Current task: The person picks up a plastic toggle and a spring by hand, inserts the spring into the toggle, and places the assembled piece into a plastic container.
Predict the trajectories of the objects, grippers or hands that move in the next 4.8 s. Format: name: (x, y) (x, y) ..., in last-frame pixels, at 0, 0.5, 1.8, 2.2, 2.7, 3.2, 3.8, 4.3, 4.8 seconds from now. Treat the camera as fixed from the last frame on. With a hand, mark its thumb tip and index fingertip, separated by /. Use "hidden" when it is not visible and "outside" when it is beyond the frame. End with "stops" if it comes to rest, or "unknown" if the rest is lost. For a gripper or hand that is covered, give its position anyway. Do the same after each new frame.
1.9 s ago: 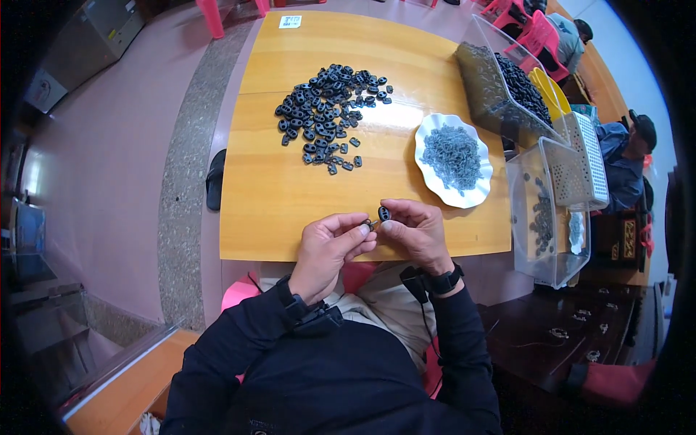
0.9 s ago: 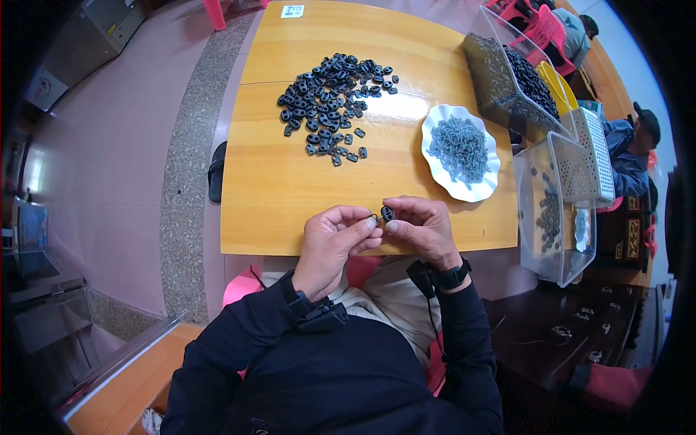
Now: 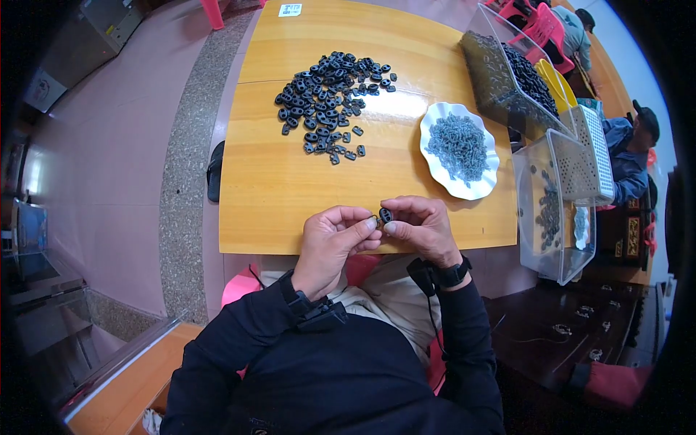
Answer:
black oval toggle housing: (385, 215) (381, 218) (382, 223) (383, 224) (412, 206) hidden hidden hidden hidden
small black toggle plunger: (357, 130) (357, 130) (357, 130) (357, 130) (357, 130) (357, 130) (357, 130) (362, 135) (368, 169)
right hand: (388, 229)/(382, 205) (385, 230)/(379, 206) (386, 234)/(379, 214) (385, 234)/(376, 217) (414, 221)/(405, 195) (573, 221)/(581, 215) (387, 156)/(385, 147) (370, 139)/(370, 132) (385, 171)/(389, 166)

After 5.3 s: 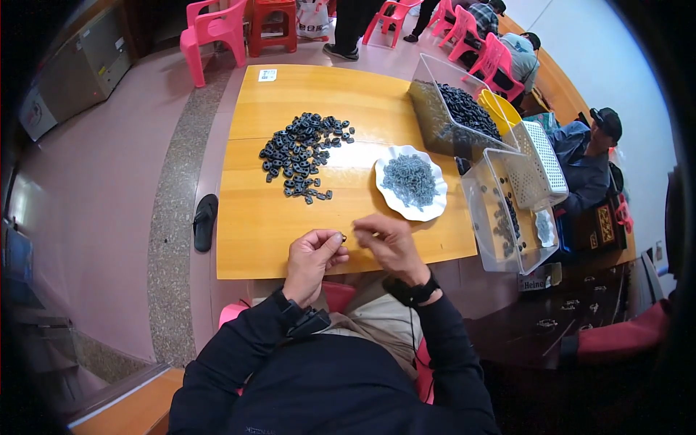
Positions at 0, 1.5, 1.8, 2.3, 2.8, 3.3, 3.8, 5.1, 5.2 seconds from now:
small metal spring: hidden hidden hidden hidden (413, 199) (414, 200) (412, 198) (368, 239) (359, 248)
left hand: (337, 236)/(340, 236) (339, 239)/(342, 241) (339, 239)/(343, 240) (339, 240)/(342, 241) (338, 241)/(342, 242) (339, 240)/(342, 241) (338, 241)/(341, 242) (345, 244)/(351, 249) (347, 246)/(352, 250)
right hand: (363, 231)/(359, 223) (397, 211)/(403, 208) (400, 216)/(403, 212) (403, 214)/(406, 213) (415, 200)/(415, 195) (417, 202)/(417, 197) (419, 201)/(416, 196) (373, 242)/(375, 236) (366, 251)/(368, 245)

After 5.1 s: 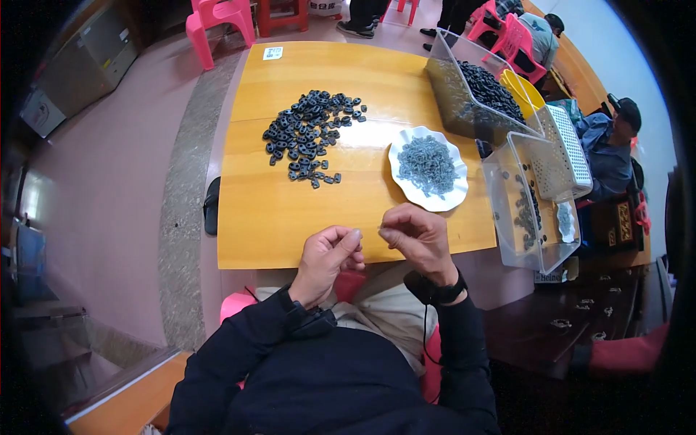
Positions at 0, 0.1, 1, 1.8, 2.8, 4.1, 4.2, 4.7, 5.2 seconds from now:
small metal spring: (378, 228) (368, 239) (361, 236) (359, 235) (357, 234) (355, 231) (356, 232) (358, 235) (360, 238)
right hand: (384, 232)/(386, 226) (376, 242)/(378, 235) (368, 241)/(371, 233) (368, 240)/(371, 237) (365, 238)/(372, 234) (363, 233)/(365, 231) (362, 233)/(365, 233) (434, 189)/(437, 181) (365, 238)/(361, 231)

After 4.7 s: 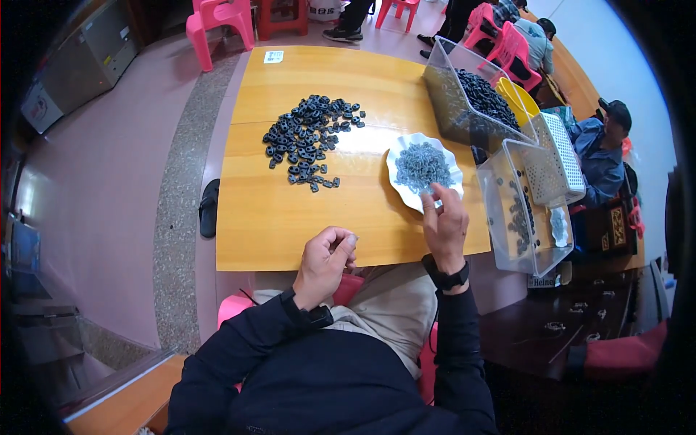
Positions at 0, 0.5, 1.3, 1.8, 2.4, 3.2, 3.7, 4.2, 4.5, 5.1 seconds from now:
small metal spring: (356, 238) (359, 240) (369, 227) (366, 229) (360, 236) (359, 235) (359, 238) hidden hidden hidden
left hand: (353, 238)/(355, 243) (351, 236)/(358, 240) (346, 235)/(354, 228) (344, 234)/(347, 227) (347, 238)/(350, 232) stops
right hand: (431, 194)/(434, 186) (364, 240)/(360, 234) (377, 224)/(372, 223) (373, 230)/(370, 227) (365, 236)/(362, 235) stops

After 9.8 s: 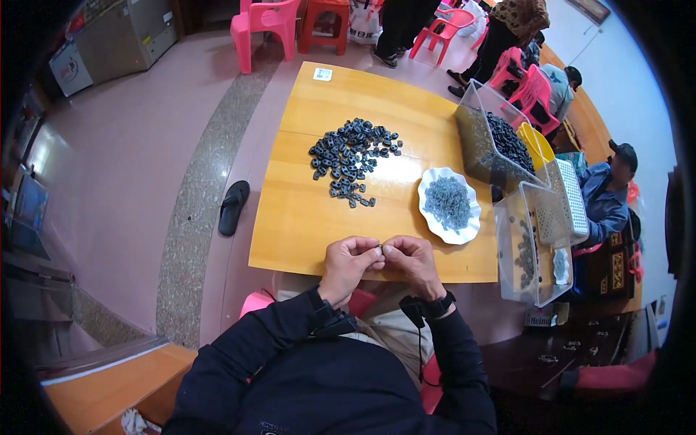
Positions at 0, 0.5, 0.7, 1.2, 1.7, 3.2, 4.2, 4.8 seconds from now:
small black toggle plunger: (381, 249) (376, 241) (377, 241) (379, 243) (375, 239) (375, 244) (389, 264) (378, 249)
small metal spring: hidden hidden hidden hidden hidden (376, 241) (394, 267) (379, 248)
black oval toggle housing: hidden hidden hidden (382, 130) (389, 139) (389, 242) (388, 240) (388, 248)
left hand: (379, 250)/(379, 246) (372, 240)/(373, 234) (374, 241)/(374, 237) (376, 243)/(377, 239) (372, 239)/(373, 236) (371, 245)/(372, 239) (386, 264)/(382, 242) (374, 248)/(376, 244)
right hand: (387, 249)/(383, 251) (398, 171)/(399, 171) (398, 139)/(397, 137) (386, 134)/(386, 130) (390, 143)/(390, 138) (391, 250)/(387, 235) (388, 249)/(390, 234) (389, 258)/(386, 239)

